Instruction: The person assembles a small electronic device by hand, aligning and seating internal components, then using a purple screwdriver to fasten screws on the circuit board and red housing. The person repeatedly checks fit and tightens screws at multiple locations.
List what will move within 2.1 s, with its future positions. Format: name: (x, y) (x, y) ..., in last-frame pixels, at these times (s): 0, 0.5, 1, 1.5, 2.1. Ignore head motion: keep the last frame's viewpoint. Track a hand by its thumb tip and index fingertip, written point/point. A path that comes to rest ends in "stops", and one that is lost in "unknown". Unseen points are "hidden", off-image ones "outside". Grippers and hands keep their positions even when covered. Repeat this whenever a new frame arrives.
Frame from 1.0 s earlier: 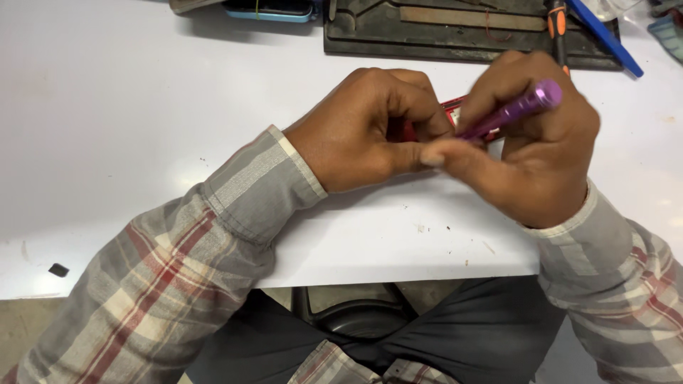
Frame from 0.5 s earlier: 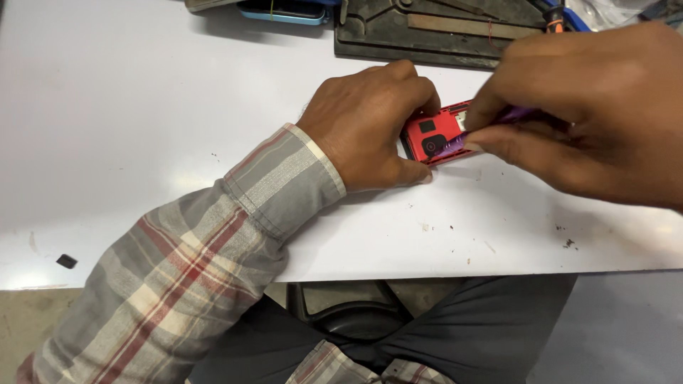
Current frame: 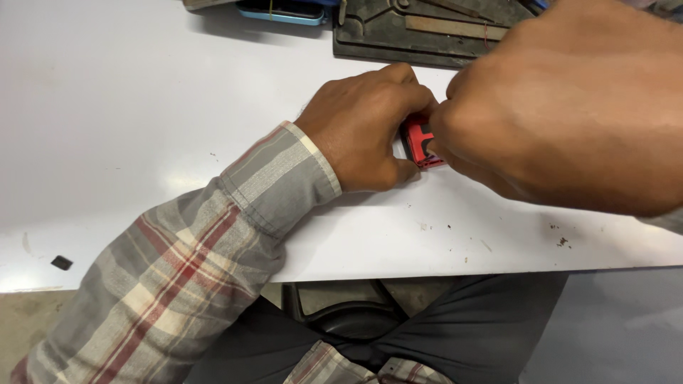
left hand: (416, 170)/(423, 125) (417, 170)/(415, 133) (417, 170)/(409, 132) (415, 173)/(404, 122) (416, 171)/(421, 127)
right hand: (493, 148)/(528, 140) (478, 142)/(485, 132) (483, 148)/(493, 136) (479, 148)/(476, 144) (492, 147)/(483, 149)

